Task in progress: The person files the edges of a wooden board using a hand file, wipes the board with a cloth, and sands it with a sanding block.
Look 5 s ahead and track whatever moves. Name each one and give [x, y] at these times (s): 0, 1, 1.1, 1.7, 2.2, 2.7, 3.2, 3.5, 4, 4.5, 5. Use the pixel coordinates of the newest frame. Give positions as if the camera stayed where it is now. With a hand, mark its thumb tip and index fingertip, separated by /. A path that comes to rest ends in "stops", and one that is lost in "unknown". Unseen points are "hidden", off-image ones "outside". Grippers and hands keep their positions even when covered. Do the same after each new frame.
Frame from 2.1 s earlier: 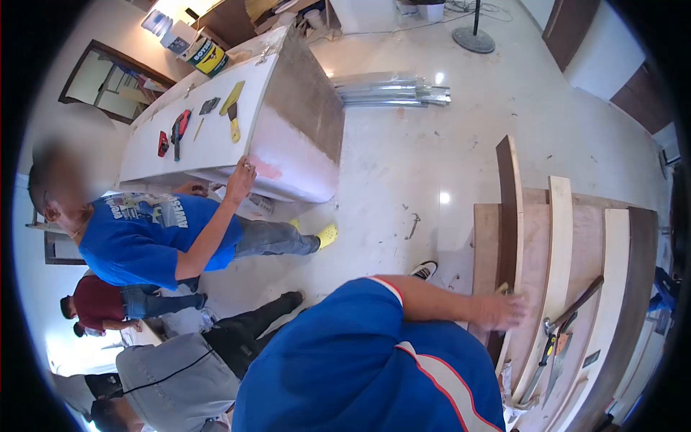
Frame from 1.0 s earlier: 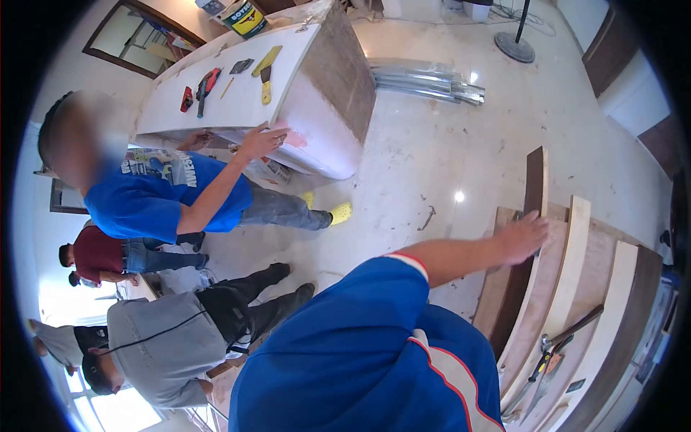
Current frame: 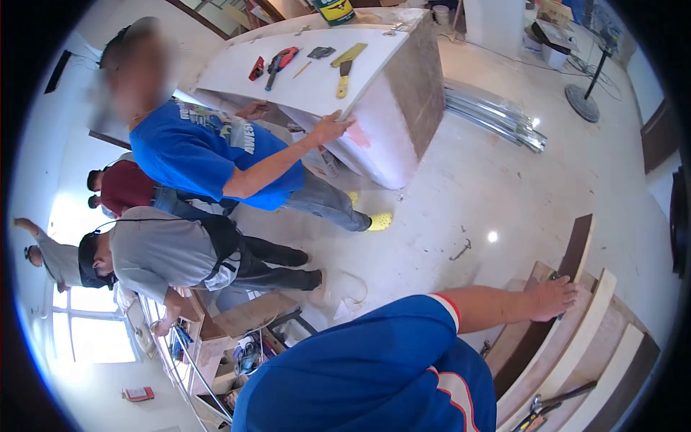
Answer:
long dark-veneered wooden board: hidden hidden hidden hidden [518, 348] [507, 359] [496, 376] [478, 407] outside [447, 428] [461, 414]
dark sanding block: [556, 294] [553, 288] [554, 289] [545, 304] [567, 234] [566, 255] [567, 265] [510, 376] [465, 430] [488, 407] [507, 395]
left hand: [559, 312]/[572, 303] [559, 314]/[573, 302] [559, 315]/[574, 303] [543, 336]/[561, 327] [576, 258]/[593, 253] [568, 282]/[583, 283] [572, 290]/[587, 286] [492, 403]/[505, 407] outside [485, 411]/[496, 415] [508, 390]/[520, 396]

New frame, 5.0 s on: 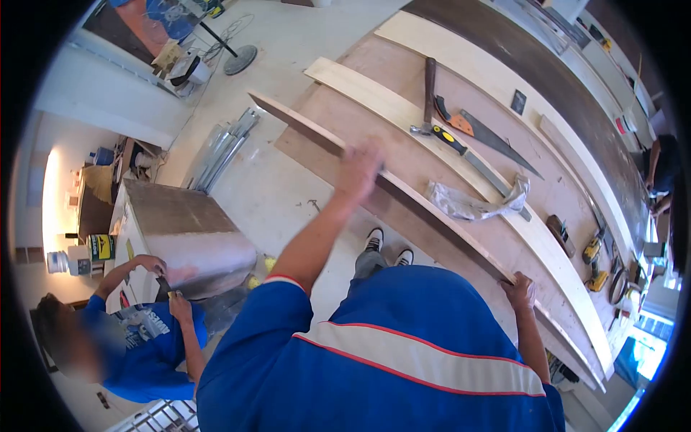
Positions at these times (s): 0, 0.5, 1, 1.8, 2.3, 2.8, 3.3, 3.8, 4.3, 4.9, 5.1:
long dark-veneered wooden board: [434, 218] [403, 224] [405, 234] [425, 221] [430, 222] [430, 222] [431, 223] [393, 192] [378, 190] [406, 200] [385, 189]
dark sanding block: [378, 167] [303, 181] [301, 187] [328, 150] [379, 189] [363, 170] [366, 171] [346, 151] stops
left hand: [371, 167]/[381, 151] [314, 174]/[313, 174] [317, 184]/[314, 183] [324, 158]/[318, 137] [389, 193]/[396, 174] [364, 175]/[367, 165] [358, 175]/[366, 158] [339, 157]/[345, 140] [336, 162]/[340, 142] stops
right hand: [501, 285]/[513, 280] [494, 290]/[505, 289] [484, 291]/[489, 269] [488, 273]/[495, 268] [487, 272]/[496, 266] [487, 271]/[496, 265] [487, 273]/[495, 263] [390, 193]/[393, 188] [386, 193]/[386, 192] [404, 184]/[412, 186] [375, 180]/[378, 180]

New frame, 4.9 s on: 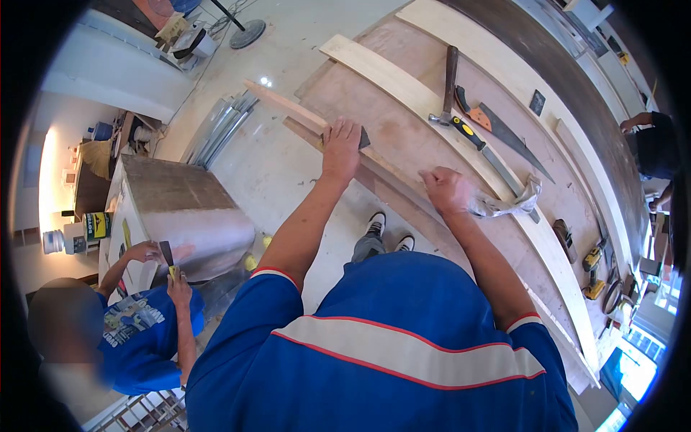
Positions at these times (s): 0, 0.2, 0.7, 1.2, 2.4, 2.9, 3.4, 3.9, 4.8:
long dark-veneered wooden board: [421, 191] [401, 178] [434, 208] [485, 257] [466, 240] [472, 241] [451, 234] [460, 246] [502, 276]
dark sanding block: [361, 137] [360, 139] [359, 144] [484, 246] [427, 198] [415, 199] [407, 178] [400, 183] [498, 271]
left hand: [353, 145]/[357, 125] [353, 146]/[357, 125] [353, 152]/[357, 131] [484, 257]/[496, 235] [431, 203]/[434, 177] [434, 193]/[439, 187] [445, 193]/[435, 188] [438, 183]/[429, 178] [524, 267]/[520, 262]
right hand: [423, 175]/[430, 178] [392, 167]/[394, 168] [471, 255]/[481, 239] [490, 271]/[499, 270] [492, 270]/[501, 268] [494, 270]/[507, 266] [489, 271]/[513, 260] [539, 290]/[530, 297] [533, 295]/[528, 303]

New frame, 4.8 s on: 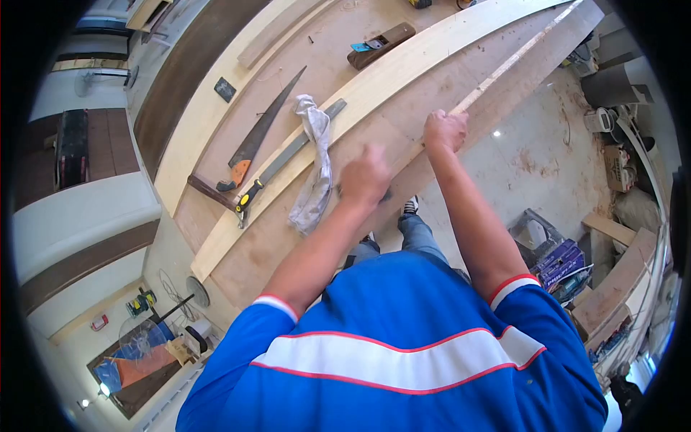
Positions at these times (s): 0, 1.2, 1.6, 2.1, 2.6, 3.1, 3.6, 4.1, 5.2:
long dark-veneered wooden board: [405, 162] [396, 173] [382, 188] [362, 213] [349, 230] [356, 223] [358, 221] [362, 213] [331, 245]
dark sanding block: [378, 195] [339, 228] [333, 231] [277, 264] [229, 323] [231, 327] [228, 337] [226, 336] [239, 335]
left hand: [381, 152]/[376, 154] [332, 194]/[330, 193] [328, 193]/[328, 193] [295, 234]/[293, 235] [231, 302]/[232, 300] [229, 303]/[229, 301] [219, 320]/[219, 318] [219, 318]/[220, 318] [229, 320]/[231, 325]
right hand: [441, 113]/[455, 117] [442, 114]/[459, 117] [441, 109]/[453, 116] [382, 160]/[399, 154] [379, 168]/[388, 167] [377, 165]/[390, 164] [379, 169]/[388, 164] [373, 170]/[380, 161] [387, 202]/[384, 194]

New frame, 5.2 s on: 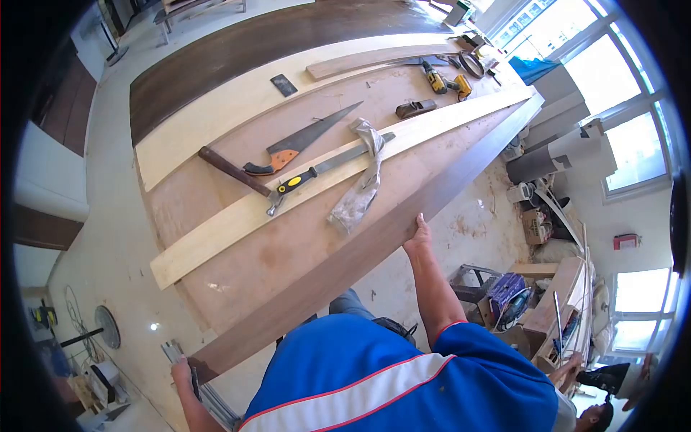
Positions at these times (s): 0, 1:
long dark-veneered wooden board: [389, 234] [344, 246]
dark sanding block: [194, 378] [230, 309]
left hand: [182, 355]/[181, 364] [220, 278]/[212, 289]
right hand: [421, 210]/[412, 208] [309, 188]/[303, 169]

